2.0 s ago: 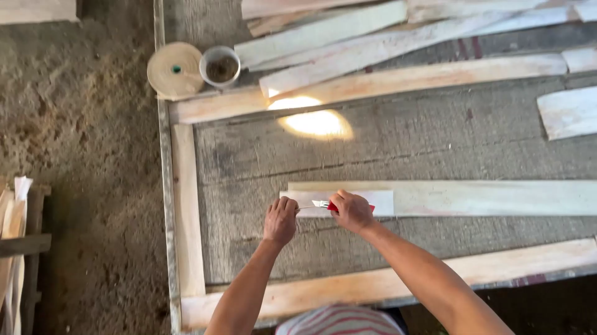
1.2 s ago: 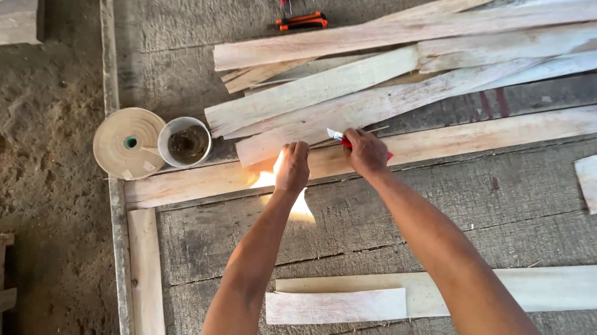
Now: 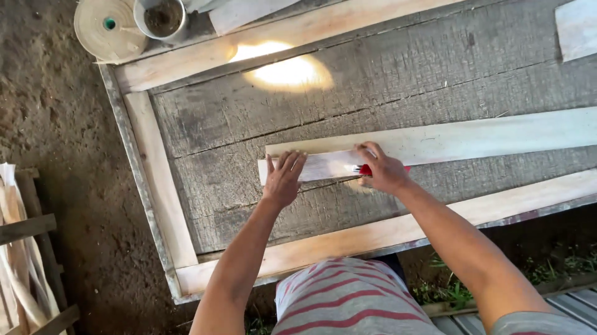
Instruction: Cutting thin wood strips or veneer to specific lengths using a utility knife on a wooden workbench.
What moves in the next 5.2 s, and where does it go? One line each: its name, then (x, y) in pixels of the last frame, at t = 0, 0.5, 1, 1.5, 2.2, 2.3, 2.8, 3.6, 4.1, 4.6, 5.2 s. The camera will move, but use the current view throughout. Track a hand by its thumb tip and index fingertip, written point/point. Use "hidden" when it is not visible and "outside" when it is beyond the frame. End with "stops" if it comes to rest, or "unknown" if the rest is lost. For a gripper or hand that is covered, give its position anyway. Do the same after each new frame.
red utility knife: (367, 170) (365, 119) (390, 158) (404, 162) (342, 170) (344, 173) (373, 165) (332, 191) stops
short pinkish veneer piece: (322, 167) (318, 116) (316, 114) (316, 114) (315, 114) (315, 113) (293, 122) (303, 161) stops
long pale veneer strip: (443, 141) (443, 141) (433, 142) (443, 146) (439, 150) (442, 148) (453, 139) (459, 142) stops
left hand: (299, 184)/(305, 154) (296, 136)/(301, 106) (251, 154)/(258, 150) (257, 156)/(287, 159) (281, 146)/(279, 114) (283, 142)/(286, 104) (260, 141)/(270, 110) (298, 148)/(295, 122) (313, 168)/(298, 138) stops
right hand: (359, 182)/(356, 150) (361, 124)/(357, 96) (384, 170)/(379, 135) (405, 177)/(393, 142) (347, 175)/(330, 147) (360, 176)/(328, 151) (388, 168)/(361, 142) (317, 191)/(319, 187) stops

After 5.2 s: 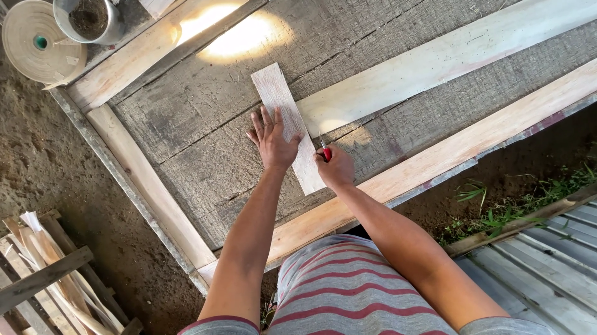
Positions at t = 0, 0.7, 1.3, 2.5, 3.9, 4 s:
red utility knife: (326, 153) (327, 153) (328, 152) (308, 119) (316, 144) (316, 144)
left hand: (303, 135)/(277, 106) (304, 134)/(277, 105) (303, 135)/(278, 107) (304, 140)/(288, 105) (302, 140)/(301, 106) (302, 137)/(301, 107)
right hand: (314, 158)/(316, 156) (315, 159)/(317, 157) (315, 158)/(317, 155) (299, 131)/(309, 128) (308, 161)/(319, 152) (308, 162)/(319, 154)

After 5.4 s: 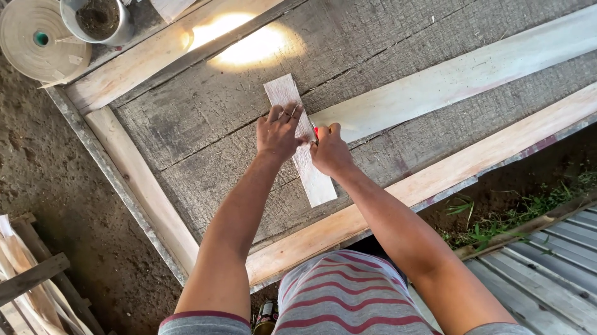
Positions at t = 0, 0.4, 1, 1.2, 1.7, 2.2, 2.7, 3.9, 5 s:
red utility knife: (316, 133) (316, 133) (315, 133) (314, 133) (319, 143) (321, 148) (325, 161) (318, 139) (321, 140)
left hand: (306, 142)/(300, 107) (306, 142)/(301, 107) (303, 132)/(300, 111) (301, 131)/(300, 111) (300, 134)/(299, 111) (301, 136)/(313, 122) stops
right hand: (311, 146)/(319, 140) (312, 146)/(319, 140) (311, 145)/(319, 141) (311, 146)/(317, 142) (318, 158)/(321, 152) (320, 163)/(324, 158) (322, 176)/(327, 171) (315, 153)/(321, 149) (317, 155)/(323, 151)

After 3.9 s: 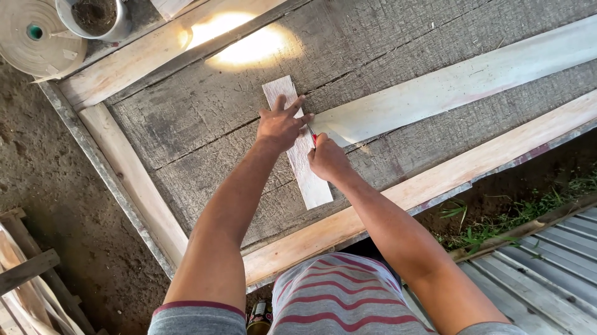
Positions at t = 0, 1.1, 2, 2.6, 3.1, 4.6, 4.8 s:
red utility knife: (314, 139) (317, 140) (315, 139) (313, 138) (318, 152) (313, 132) (311, 131)
short pinkish veneer piece: (298, 142) (297, 143) (298, 142) (297, 144) (298, 142) (270, 149) (270, 149)
left hand: (301, 133)/(308, 120) (302, 135)/(310, 120) (302, 134)/(309, 119) (303, 134)/(309, 120) (300, 133)/(307, 119) (298, 119)/(294, 115) (299, 121)/(294, 116)
right hand: (311, 152)/(317, 149) (312, 155)/(319, 151) (309, 153)/(316, 149) (308, 153)/(315, 149) (314, 169)/(319, 164) (309, 138)/(314, 136) (305, 139)/(310, 138)

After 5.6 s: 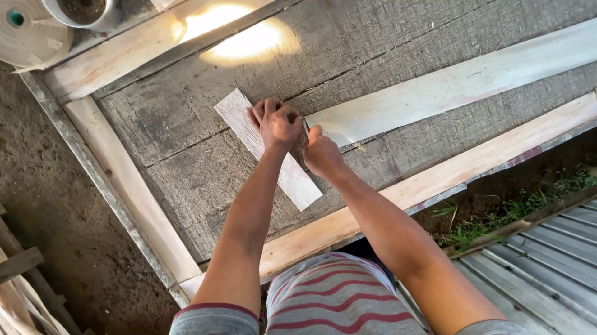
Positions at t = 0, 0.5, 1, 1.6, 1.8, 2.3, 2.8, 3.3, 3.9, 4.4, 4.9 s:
red utility knife: (309, 133) (314, 148) (323, 148) (309, 132) (309, 133) (307, 130) (307, 131) (316, 154) (309, 131) stops
right hand: (303, 145)/(309, 145) (310, 161)/(315, 163) (320, 157)/(321, 160) (304, 142)/(309, 142) (305, 142)/(310, 142) (300, 140)/(307, 144) (304, 141)/(310, 139) (314, 164)/(322, 159) (306, 142)/(311, 141) (304, 143)/(309, 140) (303, 146)/(310, 144)

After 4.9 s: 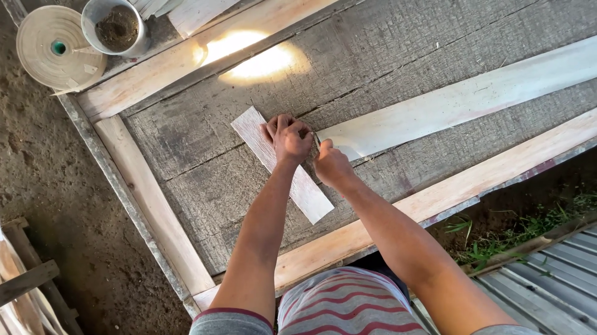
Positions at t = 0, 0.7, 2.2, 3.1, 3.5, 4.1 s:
red utility knife: (319, 146) (321, 152) (323, 157) (328, 165) (332, 175) (338, 194)
left hand: (309, 134)/(304, 135) (309, 135)/(303, 134) (326, 140)/(310, 133) (326, 140)/(313, 116) (325, 139)/(311, 119) (320, 141)/(309, 131)
right hand: (315, 161)/(321, 159) (317, 167)/(325, 163) (319, 166)/(329, 158) (321, 176)/(330, 172) (326, 184)/(336, 176) (330, 201)/(339, 199)

